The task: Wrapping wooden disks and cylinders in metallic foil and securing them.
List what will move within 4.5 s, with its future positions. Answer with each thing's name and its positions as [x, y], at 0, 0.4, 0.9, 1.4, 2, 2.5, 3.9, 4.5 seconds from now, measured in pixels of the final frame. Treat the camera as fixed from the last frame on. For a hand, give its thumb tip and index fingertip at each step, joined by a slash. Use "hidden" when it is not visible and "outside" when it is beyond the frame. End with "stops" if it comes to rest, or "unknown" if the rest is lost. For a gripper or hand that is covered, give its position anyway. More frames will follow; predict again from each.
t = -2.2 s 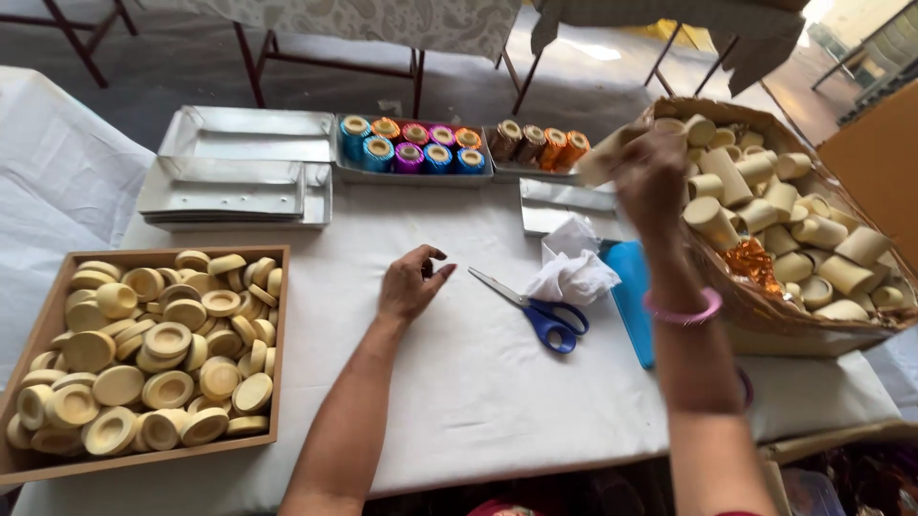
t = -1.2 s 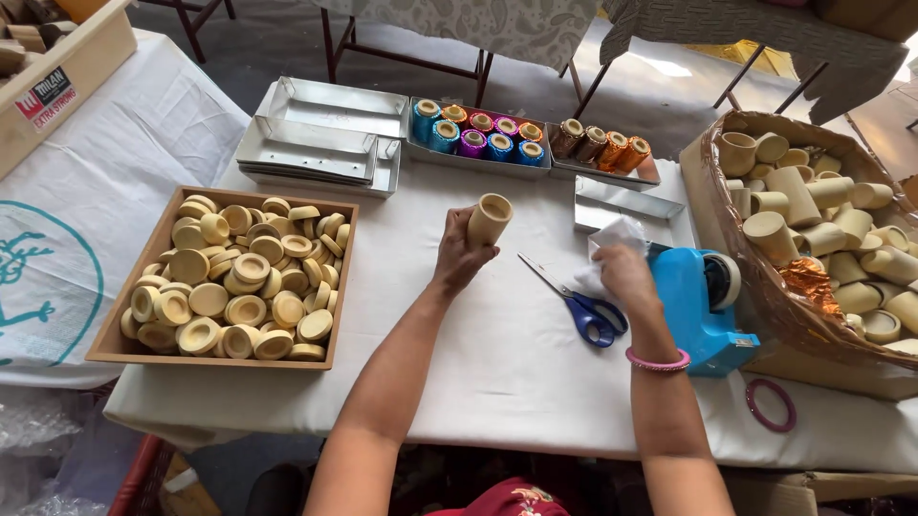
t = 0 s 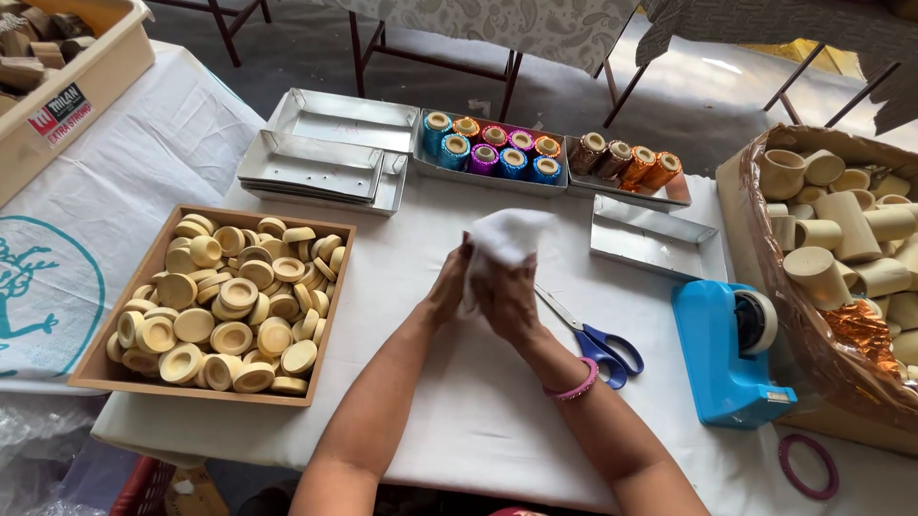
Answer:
pale wooden cylinder cup: [476, 249] [474, 240] [475, 250] [484, 253] [491, 261] [500, 276] [477, 254] [498, 254]
white wiping cloth: [502, 247] [498, 239] [518, 243] [530, 250] [532, 253] [525, 267] [512, 250] [535, 250]
left hand: [473, 241]/[497, 228] [469, 231]/[485, 217] [452, 226]/[481, 214] [469, 234]/[480, 217] [483, 245]/[493, 228] [509, 261]/[515, 241] [463, 230]/[484, 220] [503, 266]/[495, 235]
right hand: [477, 275]/[480, 242] [465, 290]/[470, 251] [514, 263]/[514, 233] [546, 244]/[545, 226] [541, 253]/[537, 237] [543, 244]/[529, 242] [522, 259]/[516, 244] [552, 238]/[560, 225]

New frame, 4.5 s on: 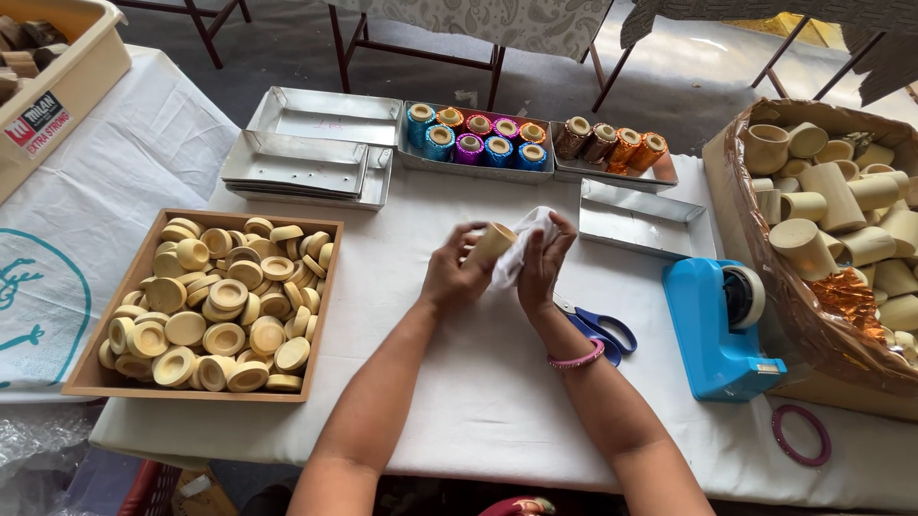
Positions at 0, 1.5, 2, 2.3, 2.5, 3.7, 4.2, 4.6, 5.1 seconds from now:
pale wooden cylinder cup: [488, 248] [476, 234] [437, 234] [472, 242] [480, 256] [478, 248] [493, 266] [471, 260] [474, 222]
white wiping cloth: [524, 242] [513, 218] [500, 247] [491, 261] [494, 276] [495, 248] [502, 277] [502, 272] [502, 265]
left hand: [493, 259]/[485, 228] [465, 232]/[435, 209] [461, 242]/[433, 218] [469, 249]/[466, 219] [487, 261]/[487, 231] [484, 257]/[480, 226] [496, 272]/[498, 243] [490, 254]/[482, 233] [496, 234]/[463, 208]
right hand: [541, 229]/[549, 215] [498, 245]/[506, 222] [478, 267]/[501, 247] [483, 274]/[486, 260] [491, 257]/[494, 244] [484, 273]/[486, 265] [516, 232]/[521, 224] [459, 260]/[470, 229] [508, 234]/[527, 231]

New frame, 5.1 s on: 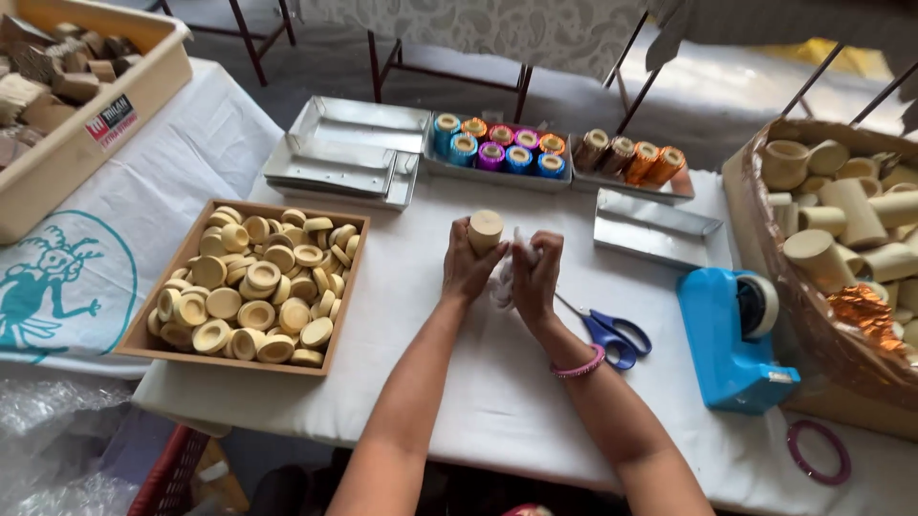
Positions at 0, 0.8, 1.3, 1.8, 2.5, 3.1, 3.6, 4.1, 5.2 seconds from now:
pale wooden cylinder cup: [485, 234] [493, 249] [450, 244] [453, 236] [472, 247] [483, 287] [506, 266] [520, 263] [488, 270]
white wiping cloth: [509, 274] [517, 272] [469, 268] [480, 261] [499, 267] [516, 311] [527, 253] [548, 235] [502, 258]
left hand: [505, 245]/[474, 221] [510, 262]/[492, 229] [447, 228]/[435, 217] [440, 229]/[432, 224] [467, 234]/[451, 226] [475, 241]/[481, 250] [500, 253]/[495, 228] [509, 255]/[521, 243] [477, 240]/[503, 242]
right hand: [516, 244]/[534, 242] [541, 242]/[538, 245] [472, 281]/[468, 242] [467, 265]/[484, 237] [491, 253]/[503, 233] [480, 301]/[472, 278] [510, 251]/[527, 227] [545, 240]/[552, 210] [475, 281]/[487, 239]

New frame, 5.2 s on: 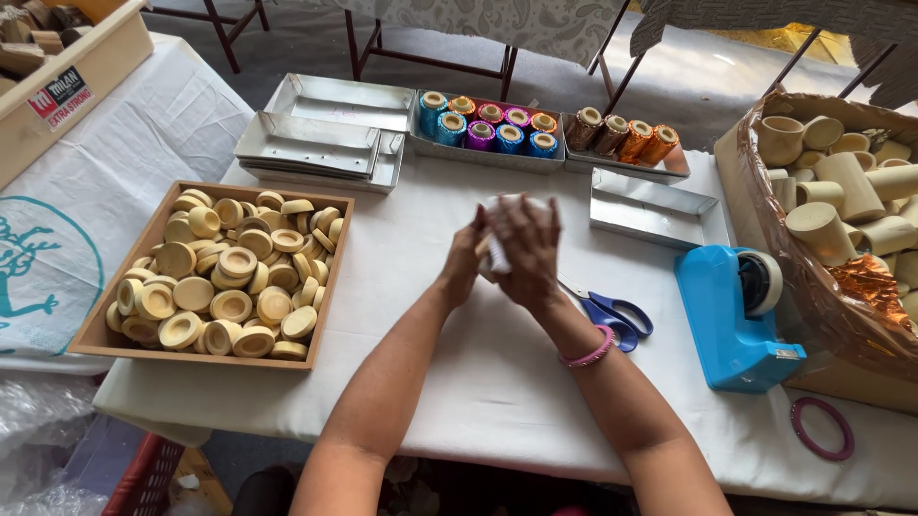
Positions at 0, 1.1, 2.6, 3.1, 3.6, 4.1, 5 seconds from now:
pale wooden cylinder cup: [486, 247] [470, 212] [512, 267] [468, 224] [505, 227] [481, 232] [448, 238]
white wiping cloth: [505, 232] [474, 240] [557, 227] [470, 262] [531, 255] [494, 241] [474, 283]
left hand: [476, 214]/[502, 217] [442, 208]/[467, 196] [513, 242]/[519, 239] [448, 218]/[476, 218] [528, 246]/[488, 220] [515, 250]/[503, 227] [409, 223]/[436, 221]
right hand: [476, 257]/[489, 211] [463, 257]/[468, 217] [536, 211]/[544, 211] [461, 283]/[445, 266] [539, 214]/[522, 218] [484, 244]/[486, 219] [467, 274]/[464, 266]

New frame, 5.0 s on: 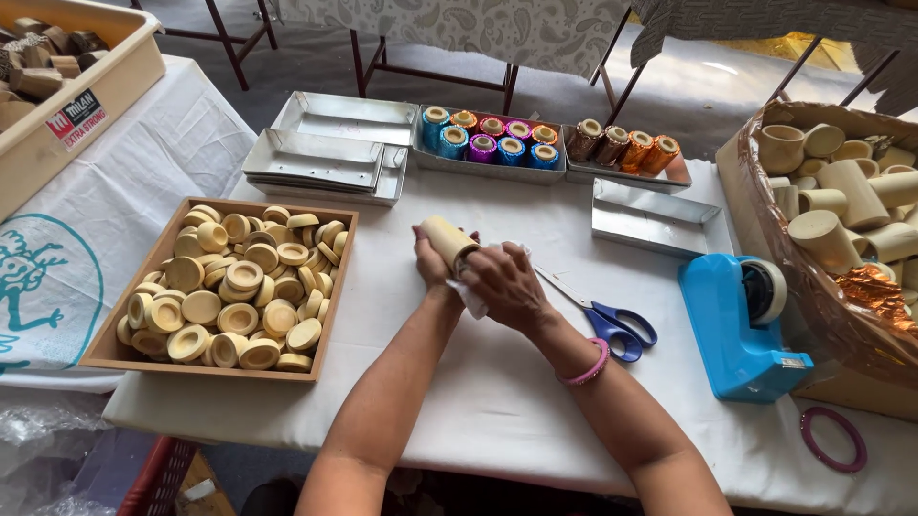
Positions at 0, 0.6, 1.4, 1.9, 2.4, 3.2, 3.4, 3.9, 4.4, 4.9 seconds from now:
pale wooden cylinder cup: [450, 245] [513, 241] [486, 239] [503, 240] [522, 241] [514, 256] [517, 259] [506, 251] [496, 243] [479, 219]
white wiping cloth: [475, 290] [566, 236] [509, 265] [505, 271] [547, 268] [548, 256] [540, 240] [506, 243] [520, 257] [471, 251]
left hand: [412, 230]/[438, 228] [521, 261]/[503, 234] [467, 218]/[470, 228] [497, 233]/[491, 241] [533, 265]/[512, 228] [514, 263]/[509, 237] [517, 269]/[517, 239] [526, 269]/[510, 227] [493, 245]/[489, 222] [487, 238]/[477, 204]
right hand: [468, 281]/[465, 273] [546, 212]/[566, 223] [498, 256]/[497, 219] [488, 290]/[489, 219] [555, 216]/[544, 205] [548, 221]/[558, 222] [508, 242]/[525, 233] [510, 265]/[496, 237] [517, 241]/[515, 240] [477, 285]/[466, 257]

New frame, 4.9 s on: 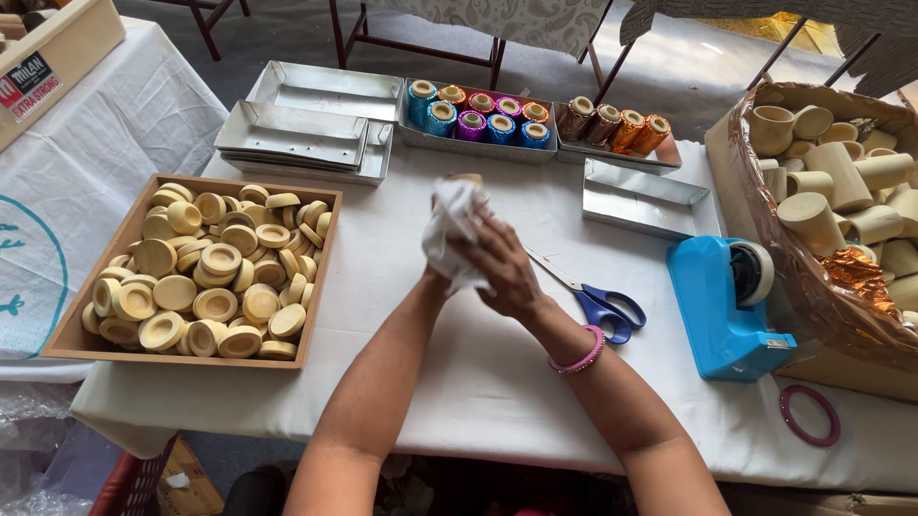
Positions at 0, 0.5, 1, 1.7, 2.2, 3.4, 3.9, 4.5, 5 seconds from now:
pale wooden cylinder cup: [463, 201] [458, 209] [493, 237] [492, 242] [491, 250] [496, 261] hidden hidden [473, 207]
white wiping cloth: [455, 234] [500, 209] [524, 208] [533, 204] [517, 212] [528, 199] [496, 208] [499, 214] [490, 213]
left hand: [471, 220]/[461, 184] [439, 196]/[448, 183] [500, 217]/[495, 207] [494, 219]/[499, 212] [498, 223]/[509, 225] [501, 220]/[513, 218] [474, 208]/[498, 198] [475, 204]/[499, 207] [455, 191]/[476, 187]
right hand: [461, 269]/[450, 240] [495, 234]/[501, 200] [527, 210]/[519, 198] [540, 211]/[539, 193] [521, 217]/[513, 205] [520, 222]/[520, 194] [480, 244]/[481, 211] [471, 268]/[482, 213] [470, 253]/[466, 224]

